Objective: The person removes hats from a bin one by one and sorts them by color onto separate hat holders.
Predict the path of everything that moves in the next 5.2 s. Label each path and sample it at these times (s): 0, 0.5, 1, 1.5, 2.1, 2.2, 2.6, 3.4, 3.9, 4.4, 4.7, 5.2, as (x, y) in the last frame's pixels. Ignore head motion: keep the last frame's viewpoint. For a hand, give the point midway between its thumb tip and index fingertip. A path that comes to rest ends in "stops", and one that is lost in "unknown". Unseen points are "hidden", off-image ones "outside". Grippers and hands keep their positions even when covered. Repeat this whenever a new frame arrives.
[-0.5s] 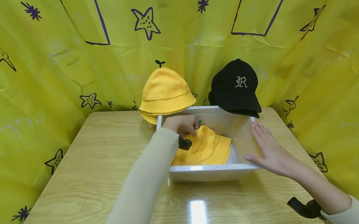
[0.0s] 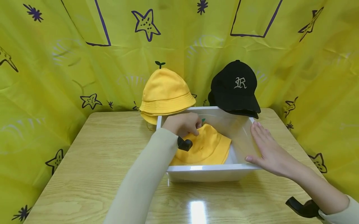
yellow bucket hat with green sprout: (202, 146) (201, 136) (200, 128) (203, 115) (202, 113) (201, 115) (196, 116) (192, 104) (188, 106) (197, 103) (195, 98) (199, 81)
left hand: (197, 130) (204, 119) (206, 110) (205, 95) (195, 88) (194, 90) (192, 95) (184, 75) (182, 77) (179, 89) (179, 132) (191, 117)
right hand: (250, 141) (250, 143) (251, 143) (251, 140) (224, 142) (214, 141) (207, 130) (221, 120) (220, 114) (231, 106) (234, 103) (237, 96)

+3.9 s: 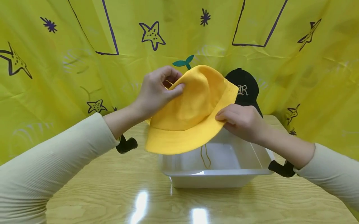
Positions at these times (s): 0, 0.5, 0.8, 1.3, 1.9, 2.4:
yellow bucket hat with green sprout: (192, 111) (201, 108) (199, 103) (203, 88) (203, 76) (199, 74)
left hand: (186, 84) (184, 95) (184, 135) (195, 121) (163, 88) (148, 79)
right hand: (222, 118) (232, 112) (236, 109) (238, 102) (249, 90) (253, 81)

